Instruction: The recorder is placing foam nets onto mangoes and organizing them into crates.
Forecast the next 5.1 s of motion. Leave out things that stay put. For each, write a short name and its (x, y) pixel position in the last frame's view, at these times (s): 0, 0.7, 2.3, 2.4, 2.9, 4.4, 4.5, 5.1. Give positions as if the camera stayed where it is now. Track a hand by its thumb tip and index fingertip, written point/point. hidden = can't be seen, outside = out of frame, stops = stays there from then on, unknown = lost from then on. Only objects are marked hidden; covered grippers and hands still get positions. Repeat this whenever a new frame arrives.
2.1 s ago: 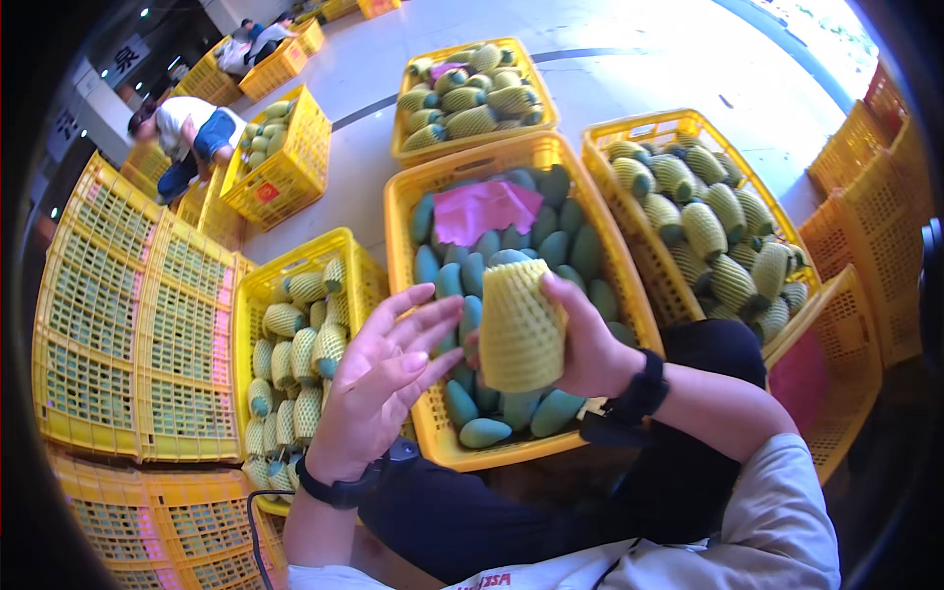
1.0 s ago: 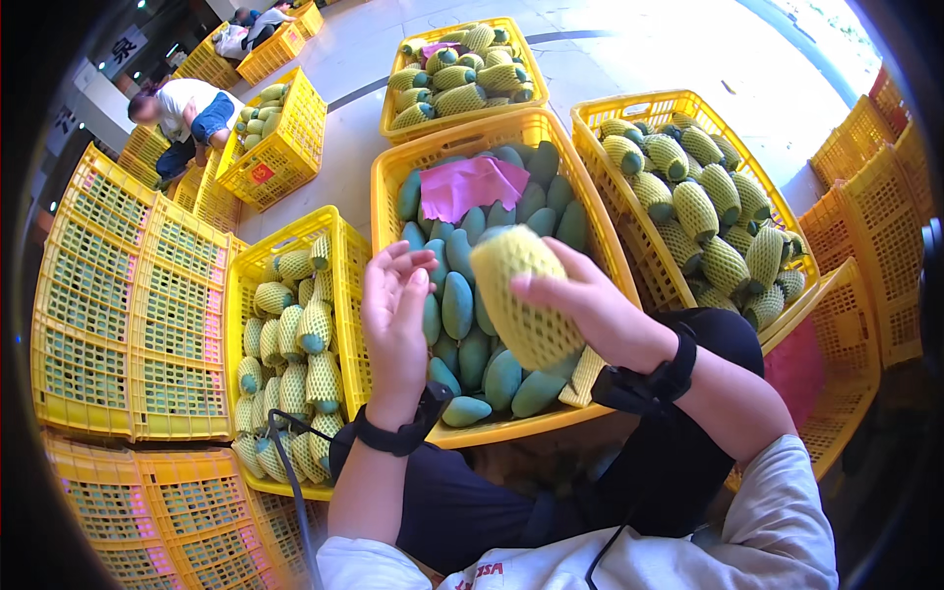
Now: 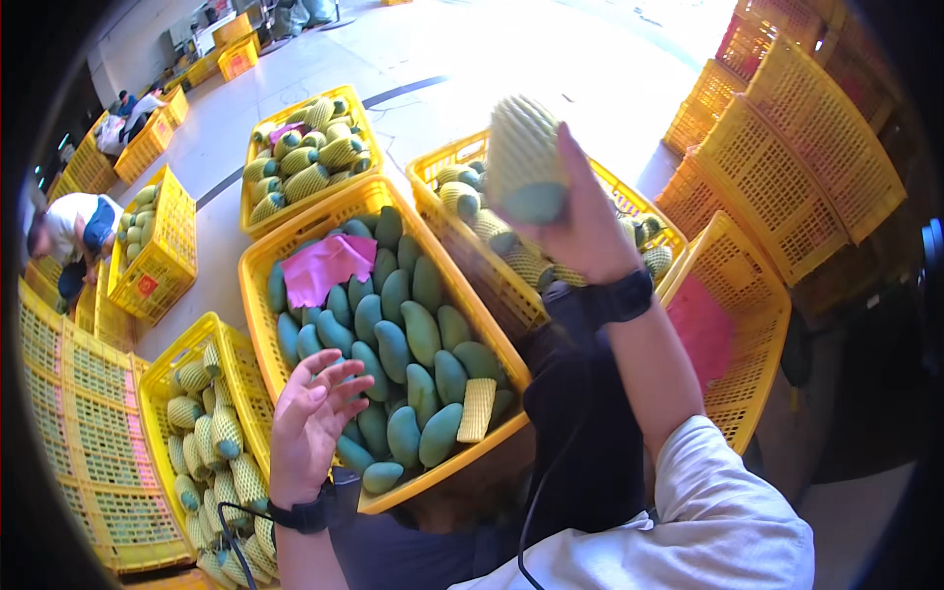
large green mango in yellow foam net: (527, 159) (583, 232) (587, 240) stops
green mango in yellow foam net: hidden hidden (621, 176) (607, 182) (588, 194) (534, 137) (535, 150) (512, 131)
left hand: (322, 389)/(337, 355) (358, 399)/(366, 376) (385, 397)/(389, 385) (384, 396)/(388, 385) (395, 408)/(396, 396) (396, 418)/(396, 403) (391, 417)/(391, 402) (394, 421)/(394, 410)
right hand: (565, 150)/(526, 145) (599, 253)/(606, 230) (622, 201)/(624, 163) (614, 192)/(610, 166) (583, 204)/(598, 182) (546, 150)/(542, 124) (551, 155)/(533, 133) (515, 138)/(507, 119)

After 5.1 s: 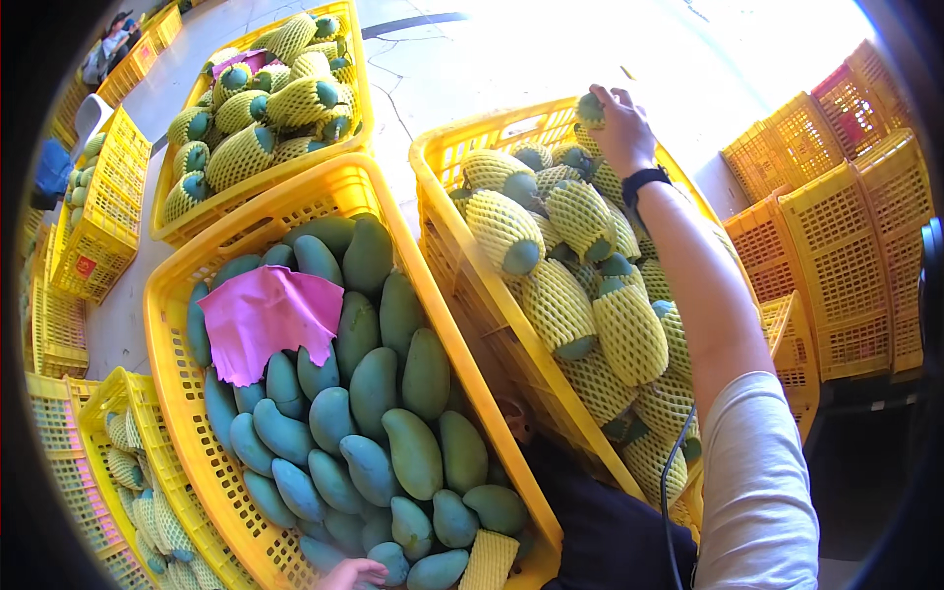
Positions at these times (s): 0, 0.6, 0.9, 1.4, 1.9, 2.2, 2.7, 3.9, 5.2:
green mango in yellow foam net: (596, 114) (560, 131) stops
green mango in yellow foam net: (581, 220) (571, 215) (608, 169) (608, 122) (603, 116) (636, 141) (272, 496) (289, 302) (310, 317)
left hand: outside/(380, 570) outside/(393, 584) outside/(391, 587) outside/(386, 573) (386, 579)/(379, 557) outside/(391, 570) outside outside outside
right hand: (598, 126)/(594, 93) (560, 237)/(584, 185) (607, 190)/(617, 150) (625, 154)/(633, 118) (594, 137)/(622, 117) (647, 151)/(639, 113) (286, 487)/(287, 399) (312, 304)/(317, 275) (339, 337)/(322, 282)

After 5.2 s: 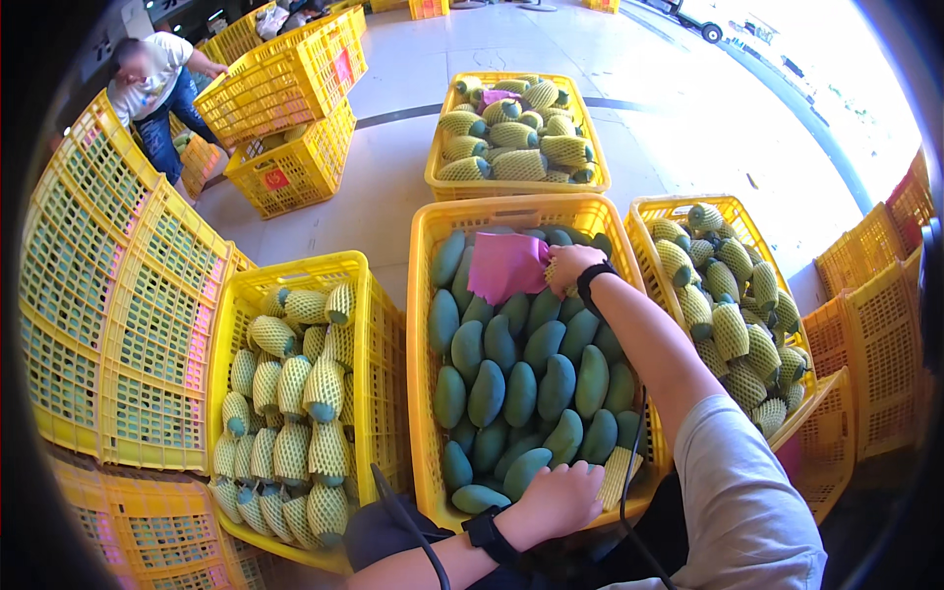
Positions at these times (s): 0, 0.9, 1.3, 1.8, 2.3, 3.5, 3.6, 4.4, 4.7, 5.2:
green mango in yellow foam net: (561, 273) (709, 457) (747, 474) (697, 504) (672, 481) (679, 411) (678, 402) (703, 410) (705, 425) (706, 449)
torn pink paper sheet: (509, 265) (595, 522) (588, 528) (579, 520) (580, 504) (573, 462) (566, 448) (572, 440) (579, 451) (574, 449)
left hand: (597, 502)/(589, 479) (607, 544)/(617, 515) (599, 530)/(608, 500) (572, 508)/(589, 500) (571, 480)/(593, 474) (573, 471)/(583, 454) (578, 479)/(589, 464) (563, 467)/(583, 452) (558, 460)/(580, 444) (543, 451)/(567, 433)
right hand: (565, 295)/(558, 262) (727, 491)/(645, 448) (772, 513)/(726, 425) (730, 538)/(679, 459) (668, 504)/(674, 443) (720, 440)/(745, 341) (735, 440)/(733, 348) (709, 454)/(698, 337) (698, 503)/(725, 352) (709, 494)/(733, 338)

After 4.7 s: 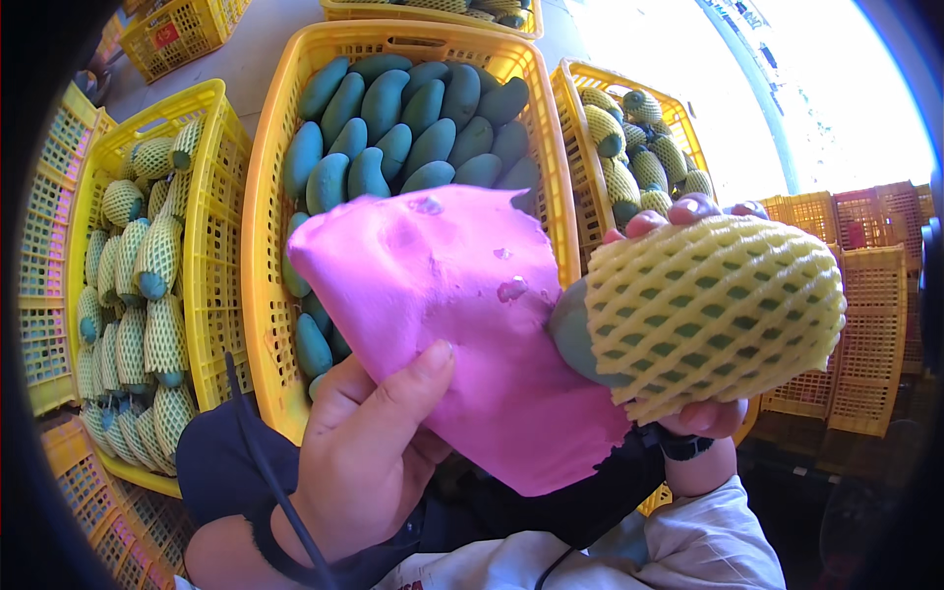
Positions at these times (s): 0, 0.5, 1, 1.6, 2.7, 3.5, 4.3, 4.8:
green mango in yellow foam net: (699, 314) (702, 357) (695, 344) (696, 327) (692, 272) (710, 327) (653, 295) (618, 284)
torn pink paper sheet: (465, 332) (458, 329) (459, 338) (457, 337) (473, 321) (483, 332) (503, 337) (507, 348)
left hand: (426, 345)/(468, 318) (400, 326)/(446, 299) (394, 328)/(448, 304) (399, 329)/(449, 302) (473, 339)/(452, 278) (507, 362)/(497, 296) (522, 358)/(507, 302) (533, 361)/(524, 312)
right hand: (677, 447)/(735, 201) (708, 439)/(747, 184) (714, 429)/(742, 184) (723, 453)/(757, 205) (773, 269)/(690, 210) (756, 419)/(757, 233) (670, 320)/(666, 243) (616, 278)/(618, 222)

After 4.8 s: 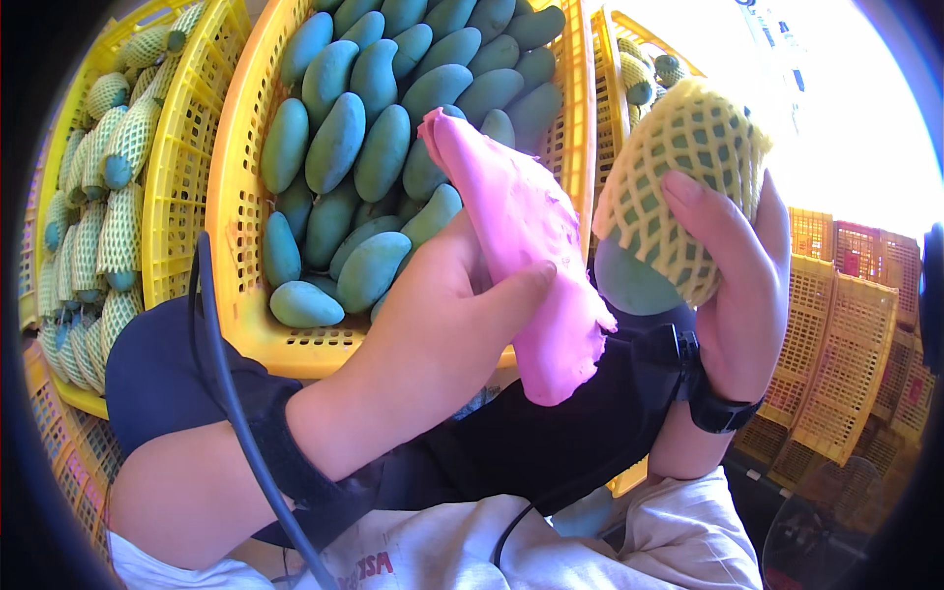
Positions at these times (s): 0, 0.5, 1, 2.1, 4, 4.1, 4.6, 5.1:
green mango in yellow foam net: (679, 198) (665, 203) (703, 227) (783, 288) (827, 365) (827, 366) (836, 346) (836, 335)
torn pink paper sheet: (528, 254) (537, 269) (556, 287) (559, 272) (553, 247) (554, 247) (557, 248) (563, 248)
left hand: (565, 271)/(550, 218) (572, 282)/(566, 235) (587, 302)/(575, 243) (573, 265)/(570, 207) (568, 253)/(566, 198) (566, 253)/(565, 200) (567, 244)/(567, 201) (571, 246)/(575, 199)
right hand: (689, 183)/(681, 135) (673, 160)/(661, 132) (747, 210)/(716, 158) (765, 323)/(887, 277) (792, 308)/(885, 381) (792, 307)/(884, 380) (820, 318)/(892, 414) (789, 309)/(880, 378)

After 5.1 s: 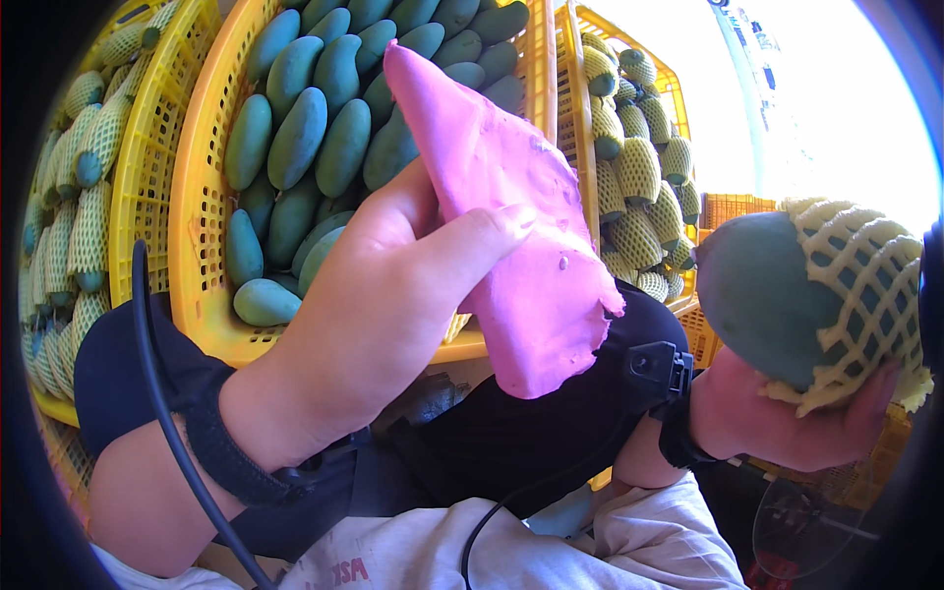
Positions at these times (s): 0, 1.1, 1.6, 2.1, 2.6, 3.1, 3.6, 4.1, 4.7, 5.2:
green mango in yellow foam net: (813, 301) (789, 304) (812, 315) (794, 323) (768, 302) (760, 298) (764, 307) (768, 299) (769, 305) (775, 310)
torn pink paper sheet: (516, 218) (523, 222) (527, 228) (521, 228) (525, 235) (519, 229) (514, 223) (515, 229) (517, 230) (512, 209)
left hand: (522, 210)/(529, 172) (518, 210)/(529, 174) (524, 214)/(539, 176) (505, 220)/(513, 182) (502, 217)/(510, 180) (507, 208)/(515, 165) (508, 197)/(513, 164) (503, 197)/(518, 162) (495, 196)/(512, 162) (489, 203)/(512, 155)
right hand: (760, 279)/(865, 340) (754, 311)/(859, 336) (783, 341)/(878, 358) (773, 370)/(867, 384) (755, 377)/(847, 329) (762, 396)/(833, 312) (770, 405)/(829, 310) (781, 405)/(830, 301) (792, 413)/(833, 306) (796, 415)/(837, 311)

